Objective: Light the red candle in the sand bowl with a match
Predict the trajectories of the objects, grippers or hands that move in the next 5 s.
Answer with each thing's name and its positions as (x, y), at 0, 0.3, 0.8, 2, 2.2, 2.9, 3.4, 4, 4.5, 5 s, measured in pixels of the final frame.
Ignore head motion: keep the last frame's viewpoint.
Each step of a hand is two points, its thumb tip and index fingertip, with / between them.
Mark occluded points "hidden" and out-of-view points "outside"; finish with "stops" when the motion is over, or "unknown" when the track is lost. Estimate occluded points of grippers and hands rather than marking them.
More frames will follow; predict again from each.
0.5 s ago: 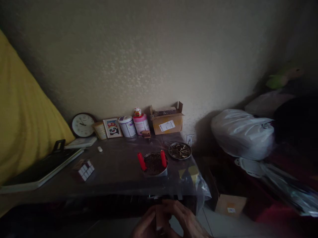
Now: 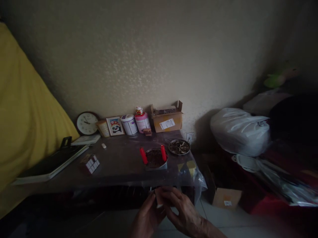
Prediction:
small brown matchbox: (159, 198) (159, 198) (159, 197) (161, 210) (161, 212) (160, 214) stops
left hand: (155, 193)/(160, 188) (155, 194)/(162, 189) (155, 194)/(162, 189) (158, 200)/(165, 198) (159, 202)/(166, 199) (159, 204)/(165, 203) (160, 205)/(168, 204) (160, 205)/(168, 202) (160, 204)/(168, 198) (159, 204)/(166, 195)
right hand: (167, 208)/(159, 195) (166, 207)/(159, 196) (166, 205)/(159, 196) (168, 199)/(162, 200) (168, 201)/(164, 206) (169, 202)/(167, 208) (169, 203)/(167, 208) (168, 203)/(169, 210) (169, 202)/(169, 210) (171, 202)/(169, 207)

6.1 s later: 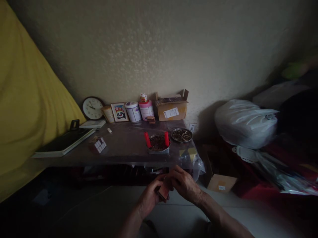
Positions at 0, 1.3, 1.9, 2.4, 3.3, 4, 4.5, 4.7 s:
small brown matchbox: (164, 190) (160, 178) (162, 178) (164, 174) (161, 175) (157, 172) stops
wooden match: hidden hidden hidden hidden (170, 169) (167, 166) (163, 169) (164, 168)
left hand: (163, 182)/(169, 176) (155, 175)/(158, 166) (157, 175)/(161, 170) (161, 178)/(163, 168) (160, 176)/(163, 169) (156, 172)/(158, 169) stops
right hand: (173, 178)/(167, 180) (164, 189)/(164, 170) (165, 186)/(163, 172) (168, 180)/(166, 170) (175, 168)/(174, 167) (172, 165)/(170, 164) (167, 170)/(164, 167) (170, 170)/(166, 167)

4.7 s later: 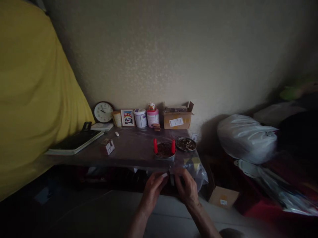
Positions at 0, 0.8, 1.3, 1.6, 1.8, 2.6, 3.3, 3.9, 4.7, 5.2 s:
wooden match: (171, 173) (179, 166) (189, 162) (189, 161) (188, 160) (185, 147) (180, 142) (177, 141) (177, 141) (184, 138)
right hand: (176, 175)/(173, 172) (185, 169)/(182, 166) (194, 165)/(192, 163) (194, 164)/(193, 163) (193, 163)/(193, 162) (189, 149)/(190, 149) (184, 142)/(184, 143) (181, 141)/(181, 142) (180, 141)/(180, 142) (190, 139)/(187, 140)

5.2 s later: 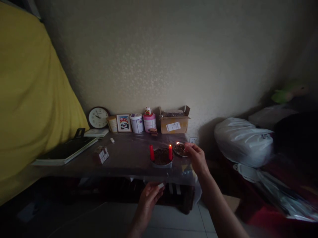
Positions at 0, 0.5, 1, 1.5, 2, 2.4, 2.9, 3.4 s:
small brown matchbox: (160, 186) (161, 187) (163, 188) (164, 188) (165, 193) stops
wooden match: (181, 144) (195, 146) (185, 148) (184, 149) hidden hidden hidden hidden
left hand: (158, 186)/(160, 184) (159, 187)/(161, 185) (161, 187)/(162, 186) (161, 188)/(163, 186) (168, 195)/(166, 193) stops
right hand: (187, 145)/(185, 146) (198, 149)/(196, 150) (187, 148)/(186, 148) (188, 150)/(185, 148) (169, 196)/(167, 194) (168, 198)/(166, 194) stops

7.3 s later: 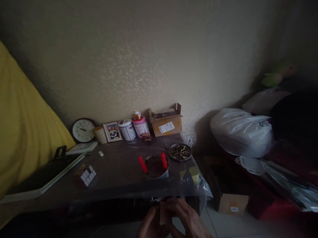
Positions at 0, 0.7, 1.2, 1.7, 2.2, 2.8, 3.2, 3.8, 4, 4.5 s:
small brown matchbox: (163, 213) (161, 217) (161, 218) (162, 218) (164, 223) (166, 229) (166, 234) (165, 232) (166, 233) (167, 236)
left hand: (156, 209)/(162, 206) (157, 212)/(162, 204) (156, 210)/(162, 205) (158, 212)/(163, 205) (160, 214)/(163, 206) (162, 216)/(169, 216) (164, 220)/(171, 220) (163, 220)/(169, 209) (164, 221)/(171, 214) (165, 223)/(172, 217)
right hand: (170, 223)/(163, 208) (170, 232)/(161, 216) (170, 230)/(161, 217) (170, 227)/(163, 217) (169, 222)/(164, 220) (173, 211)/(168, 213) (173, 217)/(170, 222) (175, 212)/(173, 215) (175, 215)/(170, 218) (171, 217)/(169, 221)

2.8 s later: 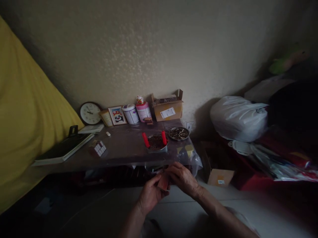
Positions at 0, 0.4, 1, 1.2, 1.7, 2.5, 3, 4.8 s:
small brown matchbox: (163, 182) (164, 186) (163, 186) (163, 186) (164, 187) (159, 181) (157, 179) (158, 181)
left hand: (161, 174)/(166, 175) (162, 177)/(168, 178) (162, 178)/(166, 173) (162, 179)/(168, 176) (163, 179)/(169, 177) (157, 174)/(164, 169) (156, 171)/(159, 167) (156, 171)/(162, 173)
right hand: (170, 171)/(165, 173) (169, 176)/(167, 179) (171, 173)/(170, 176) (171, 175)/(167, 177) (168, 175)/(166, 177) (171, 168)/(171, 170) (162, 185)/(161, 171) (161, 187)/(158, 175)

